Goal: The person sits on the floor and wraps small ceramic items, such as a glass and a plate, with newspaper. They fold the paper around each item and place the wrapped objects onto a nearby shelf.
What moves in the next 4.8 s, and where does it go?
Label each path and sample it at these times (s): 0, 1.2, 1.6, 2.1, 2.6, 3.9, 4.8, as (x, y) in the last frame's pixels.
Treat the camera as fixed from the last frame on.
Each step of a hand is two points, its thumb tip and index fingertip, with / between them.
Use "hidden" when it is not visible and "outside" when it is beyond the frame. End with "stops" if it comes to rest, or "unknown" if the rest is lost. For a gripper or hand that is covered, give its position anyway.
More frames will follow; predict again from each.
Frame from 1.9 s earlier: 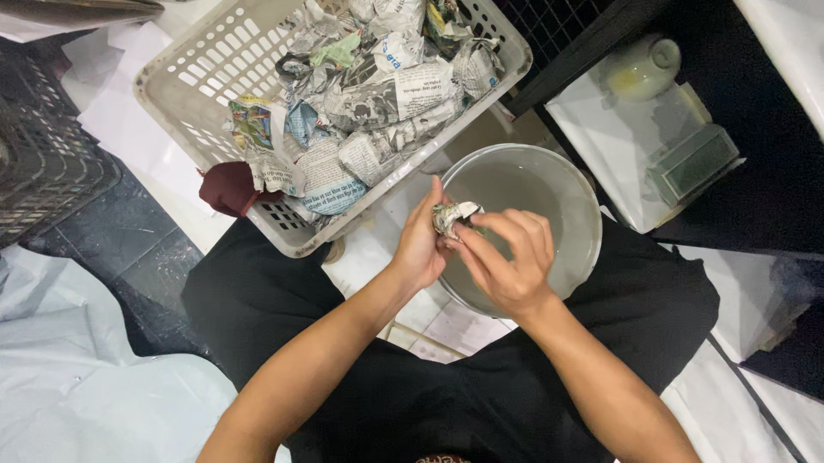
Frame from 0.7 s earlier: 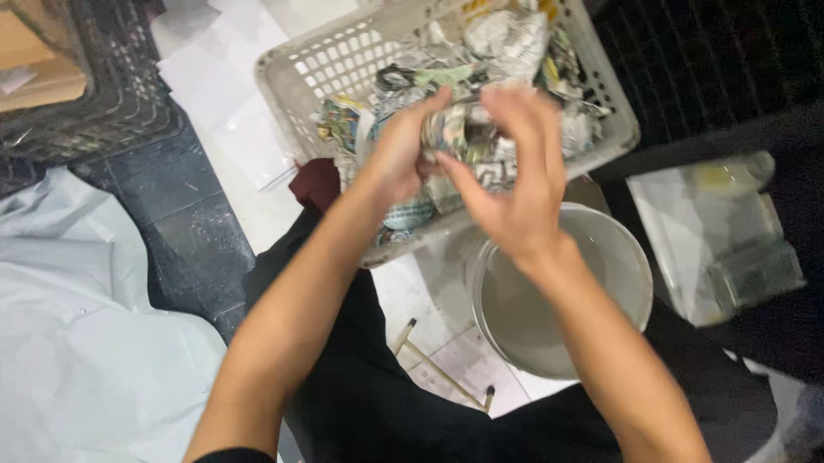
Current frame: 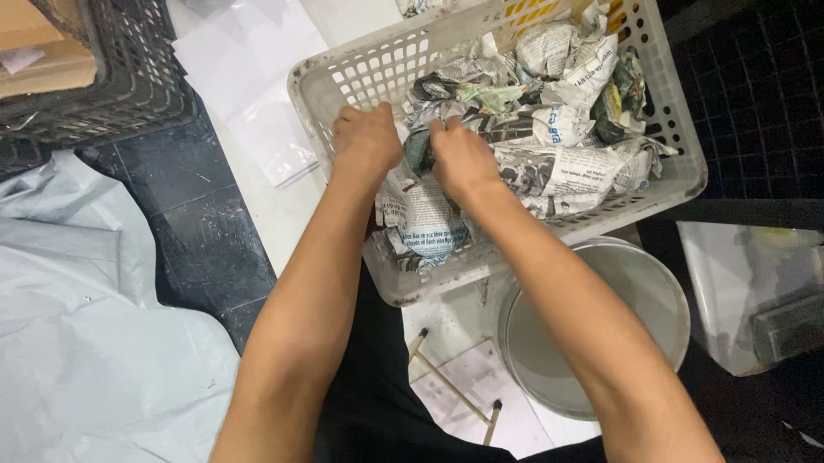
small newspaper-wrapped item: (425, 145) (513, 207) stops
newspaper strip with orange and yellow print: (390, 174) (650, 305) (749, 443) outside outside outside outside
left hand: (386, 144)/(381, 117) (667, 297)/(702, 232) outside outside outside outside outside
right hand: (448, 160)/(441, 136) (622, 402)/(625, 367) outside outside outside outside outside

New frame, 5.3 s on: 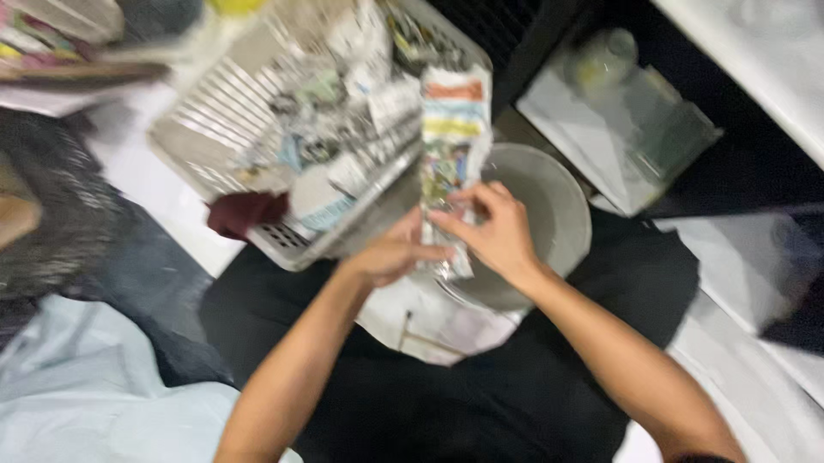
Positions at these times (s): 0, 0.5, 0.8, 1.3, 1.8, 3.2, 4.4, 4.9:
newspaper strip with orange and yellow print: (451, 167) (409, 150) (395, 145) (378, 156) (394, 158) (403, 173) (440, 206) (433, 222)
small clear glass: (445, 231) (425, 226) (421, 228) (411, 223) (416, 226) hidden hidden hidden
left hand: (450, 254)/(454, 200) (425, 213)/(431, 184) (425, 216)/(429, 191) (405, 203)/(410, 184) (422, 201)/(425, 183) (412, 179)/(428, 186) (432, 203)/(465, 218) (420, 197)/(461, 205)
right hand: (438, 224)/(452, 203) (446, 209)/(436, 195) (433, 223)/(418, 219) (437, 245)/(428, 206) (430, 237)/(437, 231) (438, 246)/(404, 233) (443, 218)/(442, 191) (437, 222)/(434, 199)

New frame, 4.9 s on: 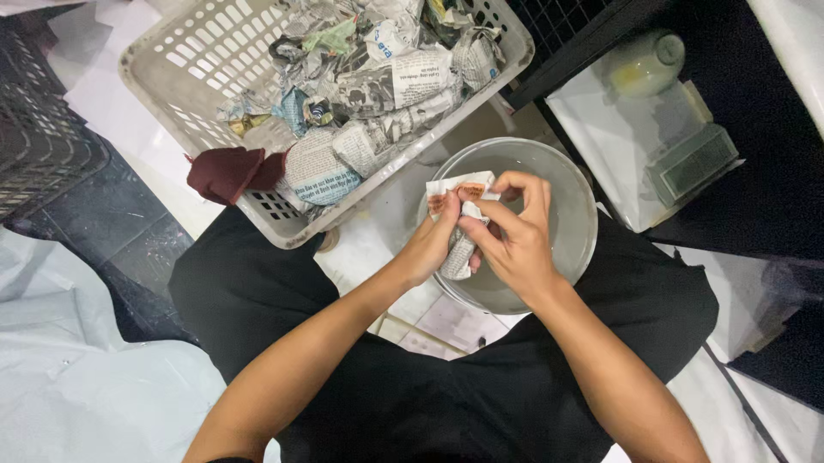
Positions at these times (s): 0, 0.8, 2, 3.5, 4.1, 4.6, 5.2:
newspaper strip with orange and yellow print: (460, 221) (462, 239) (465, 241) (455, 236) (437, 215) (344, 153) (235, 87)
left hand: (451, 192)/(490, 207) (449, 182)/(480, 217) (476, 206)/(493, 212) (496, 245)/(480, 225) (474, 210)/(447, 206) (334, 108)/(339, 94) (205, 52)/(210, 66)
right hand: (464, 222)/(467, 197) (476, 227)/(479, 214) (481, 234)/(484, 211) (482, 248)/(502, 198) (444, 282)/(433, 266) (376, 174)/(371, 175) (258, 107)/(274, 84)

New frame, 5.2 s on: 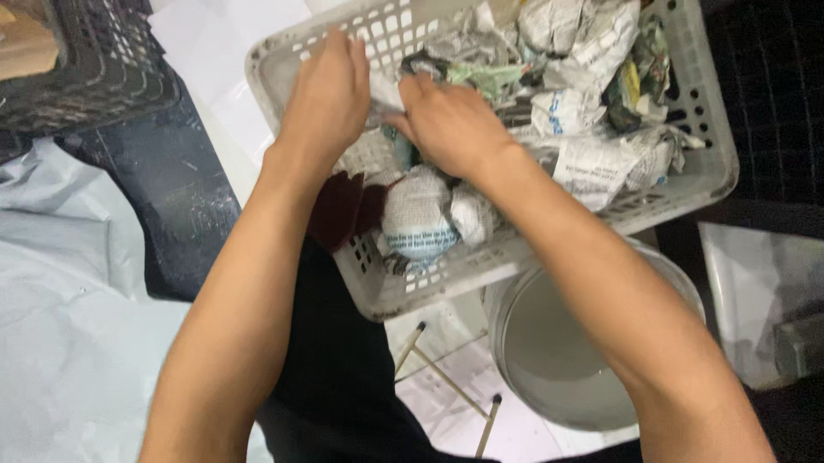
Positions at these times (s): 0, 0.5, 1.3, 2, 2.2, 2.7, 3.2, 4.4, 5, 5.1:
newspaper strip with orange and yellow print: (382, 100) (375, 134) (393, 139) (421, 146) stops
newspaper strip with light blue edge: hidden hidden (396, 119) (674, 415) (670, 408) (691, 403) (691, 393) (731, 417) (727, 398) (725, 395)
left hand: (359, 42)/(353, 55) (349, 137)/(346, 125) (368, 114)/(383, 72) (632, 380)/(660, 369) (625, 350)/(638, 359) (661, 411)/(704, 350) (636, 367)/(654, 325) (616, 420)/(662, 408) (604, 371)/(620, 361) (590, 370)/(604, 359)
right hand: (391, 119)/(418, 98) (415, 127)/(406, 115) (405, 188)/(430, 136) (671, 405)/(710, 348) (675, 386)/(670, 353) (661, 374)/(689, 344) (673, 400)/(706, 339) (801, 369)/outside (799, 378)/outside (823, 365)/outside

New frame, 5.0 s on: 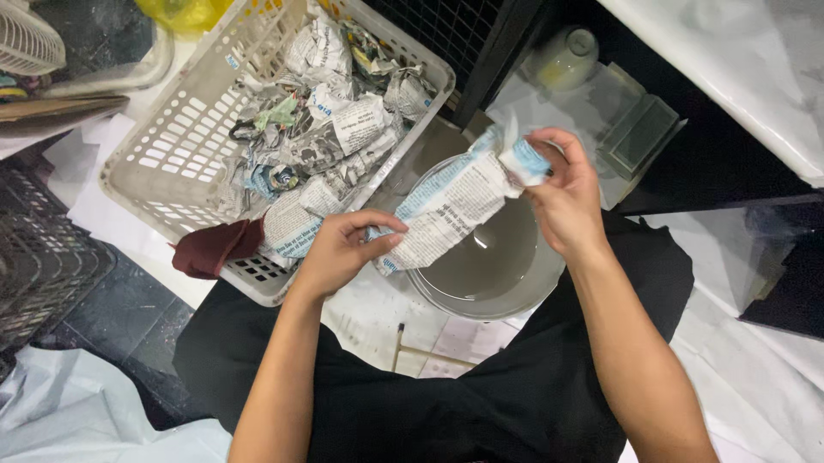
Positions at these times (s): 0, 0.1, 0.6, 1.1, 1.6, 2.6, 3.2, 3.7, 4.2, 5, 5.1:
newspaper strip with light blue edge: (457, 203) (463, 203) (523, 235) (740, 372) (741, 392) (638, 332) (667, 319) (710, 320) (792, 354) (801, 391) (759, 369)
left hand: (400, 240)/(407, 227) (401, 247)/(407, 235) (451, 344)/(483, 302) (670, 456)/(716, 429) outside/(734, 432) (562, 427)/(583, 395) (629, 410)/(644, 380) (673, 433)/(705, 363) (737, 437)/(795, 388) (782, 430)/outside (736, 405)/(800, 355)
right hand: (519, 168)/(528, 135) (526, 151)/(529, 137) (582, 166)/(584, 161) (814, 326)/(814, 318) (810, 346)/(799, 338) (736, 273)/(725, 262) (736, 270)/(757, 249) outside outside outside outside

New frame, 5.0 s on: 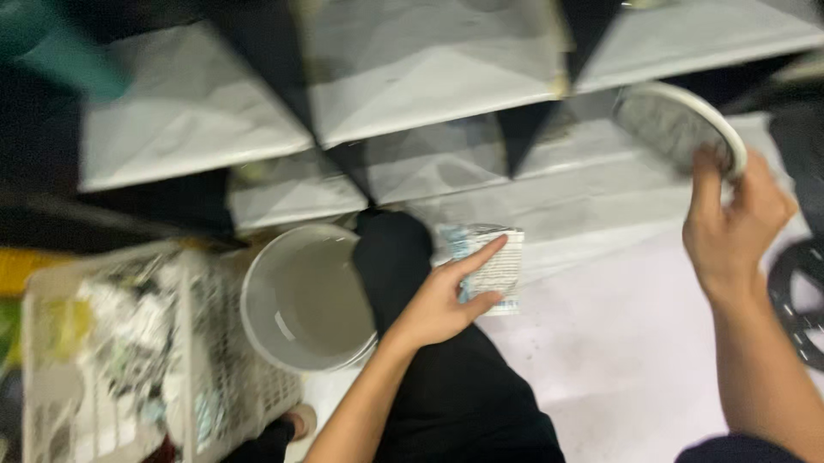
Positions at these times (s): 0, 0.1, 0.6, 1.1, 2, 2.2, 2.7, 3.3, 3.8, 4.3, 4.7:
newspaper strip with light blue edge: (487, 264) (441, 276) (196, 306) (191, 318) (176, 329) (179, 332) (183, 330) (251, 347) (250, 358) (140, 412) (171, 389)
small blue-and-white floral plate: (678, 129) (587, 178) (250, 342) (247, 347) (226, 353) (230, 356) (239, 355) (257, 355) (274, 354) (150, 392) (170, 367)
left hand: (500, 299)/(505, 236) (452, 311)/(452, 247) (281, 398)/(207, 343) (251, 389)/(212, 344) (234, 381)/(207, 343) (236, 383)/(211, 341) (240, 381)/(215, 335) (240, 362)/(241, 353) (253, 421)/(220, 374) (160, 417)/(141, 394) (157, 398)/(152, 370)
right hand: (701, 156)/(708, 152) (613, 198)/(608, 199) (271, 330)/(265, 321) (258, 336)/(256, 328) (268, 386)/(230, 376) (266, 388)/(238, 379) (274, 392)/(249, 377) (290, 378)/(273, 363) (300, 370)/(291, 355) (210, 377)/(187, 338) (179, 365)/(169, 340)

